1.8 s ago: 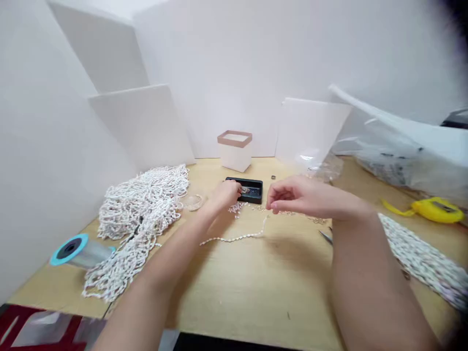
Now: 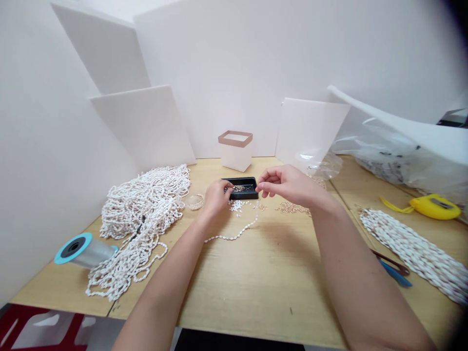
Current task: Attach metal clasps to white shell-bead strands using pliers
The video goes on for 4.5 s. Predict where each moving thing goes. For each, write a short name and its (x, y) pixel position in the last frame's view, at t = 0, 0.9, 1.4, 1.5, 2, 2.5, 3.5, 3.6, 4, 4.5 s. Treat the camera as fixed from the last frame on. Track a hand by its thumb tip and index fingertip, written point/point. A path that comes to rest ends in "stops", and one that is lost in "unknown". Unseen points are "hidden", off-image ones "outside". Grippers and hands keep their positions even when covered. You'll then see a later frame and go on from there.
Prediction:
white shell-bead strand: (238, 235) (245, 227) (248, 225) (247, 226) (247, 227) (237, 235) (225, 239) stops
left hand: (231, 189)/(233, 188) (251, 184)/(249, 183) (249, 189)/(252, 190) unknown
right hand: (259, 189)/(259, 190) (263, 190)/(263, 192) (265, 190)/(265, 191) (265, 190)/(265, 191) (263, 190)/(264, 192) (240, 182)/(243, 186) (223, 192)/(225, 196) stops

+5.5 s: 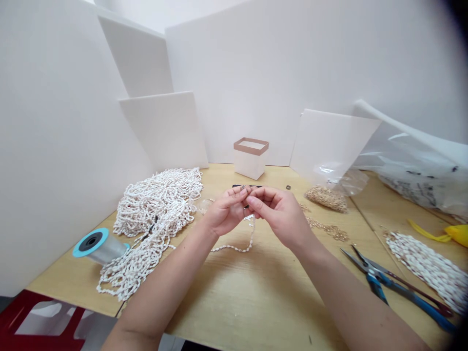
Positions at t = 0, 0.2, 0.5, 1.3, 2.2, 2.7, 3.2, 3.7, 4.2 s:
white shell-bead strand: (247, 250) (247, 250) (247, 250) (247, 248) (242, 250) (241, 250) (235, 252) stops
left hand: (250, 192)/(250, 196) (249, 191)/(250, 196) (250, 191)/(249, 194) (250, 191)/(251, 193) (247, 190)/(249, 195) (246, 187)/(247, 194) (242, 184)/(244, 193) (247, 186)/(246, 194) (241, 184)/(249, 184)
right hand: (247, 197)/(245, 202) (246, 197)/(245, 202) (247, 195)/(246, 200) (249, 194)/(248, 198) (247, 197)/(245, 200) (246, 198)/(241, 200) (243, 202)/(238, 196) (240, 198)/(241, 201) (245, 188)/(248, 190)

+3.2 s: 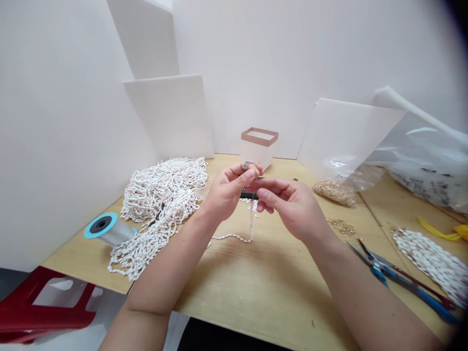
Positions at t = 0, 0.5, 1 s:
right hand: (257, 190)/(250, 185) (255, 186)/(253, 190) (260, 176)/(261, 179)

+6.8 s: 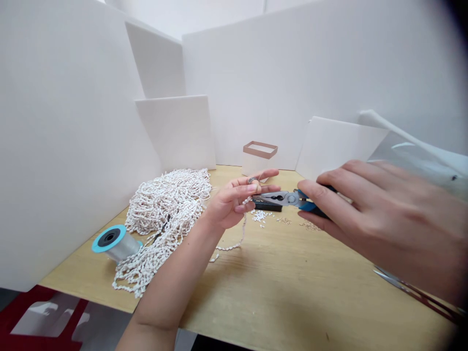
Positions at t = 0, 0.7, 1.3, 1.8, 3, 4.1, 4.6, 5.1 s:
white shell-bead strand: (242, 240) (244, 240) (239, 237) (242, 239) (245, 238) (246, 239) (239, 241) (251, 245)
blue-handled pliers: hidden (301, 202) (307, 217) (289, 281) stops
left hand: (260, 190)/(260, 194) (261, 191)/(261, 195) (250, 181)/(253, 183) (249, 180)/(251, 185) (257, 178)/(268, 170) (259, 180)/(259, 188) (258, 182)/(260, 190) (259, 181)/(263, 181)

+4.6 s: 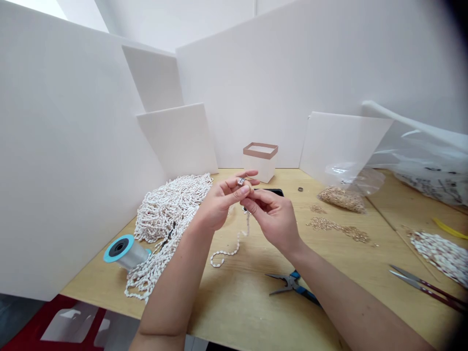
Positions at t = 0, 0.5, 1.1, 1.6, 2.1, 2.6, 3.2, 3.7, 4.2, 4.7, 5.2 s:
white shell-bead strand: (238, 247) (249, 251) (250, 250) (250, 238) (254, 241) (260, 247) (261, 251) (276, 286) (254, 273) (260, 253) (254, 251)
red-handled thread snips: (426, 289) (426, 289) (426, 289) (426, 289) (426, 289) (426, 289) (426, 289) (426, 289) (426, 288) (306, 242) (269, 222)
left hand: (252, 187)/(255, 195) (253, 186)/(258, 186) (256, 186)/(258, 191) (264, 185)/(265, 187) (268, 190)/(268, 190) (269, 189)/(269, 194) (268, 193)/(266, 201) (294, 241)/(284, 238) (260, 231)/(251, 230) (262, 213)/(258, 219) (256, 213)/(253, 220)
right hand: (243, 199)/(238, 195) (246, 199)/(240, 199) (248, 198)/(246, 205) (261, 184)/(256, 179) (268, 181)/(264, 186) (270, 182)/(264, 187) (269, 187)/(264, 191) (294, 229)/(279, 224) (433, 294)/(422, 287) (302, 237)/(310, 254) (267, 224)/(266, 234)

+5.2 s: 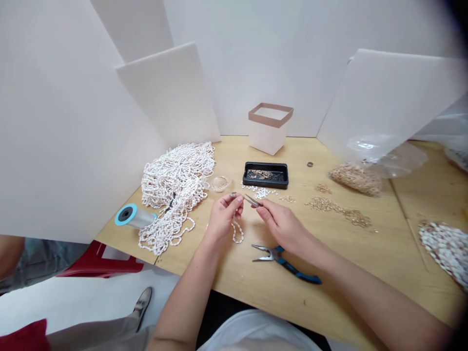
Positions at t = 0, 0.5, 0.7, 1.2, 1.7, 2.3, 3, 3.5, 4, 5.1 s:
white shell-bead strand: (239, 232) (236, 244) (235, 244) (236, 238) (237, 236) (213, 226) (213, 224) (215, 222) (227, 232) (230, 231)
red-handled thread snips: (259, 206) (246, 227) (241, 231) (244, 225) (329, 236) (342, 244) (342, 244) (342, 244) (342, 244) hidden
left hand: (246, 197)/(244, 202) (244, 219)/(241, 224) (241, 224)/(237, 229) (235, 221)/(231, 226) (235, 213)/(233, 217) (261, 223)/(257, 225) (252, 221)/(249, 223) (253, 225)/(252, 227) (253, 213)/(250, 217) (253, 210)/(249, 213)
right hand: (257, 208)/(255, 216) (246, 226)/(247, 236) (243, 229)/(242, 239) (246, 226)/(246, 234) (327, 238)/(332, 241) (261, 225)/(257, 223) (257, 223)/(253, 225) (259, 225)/(254, 227) (275, 218)/(270, 211) (294, 200)/(291, 201)

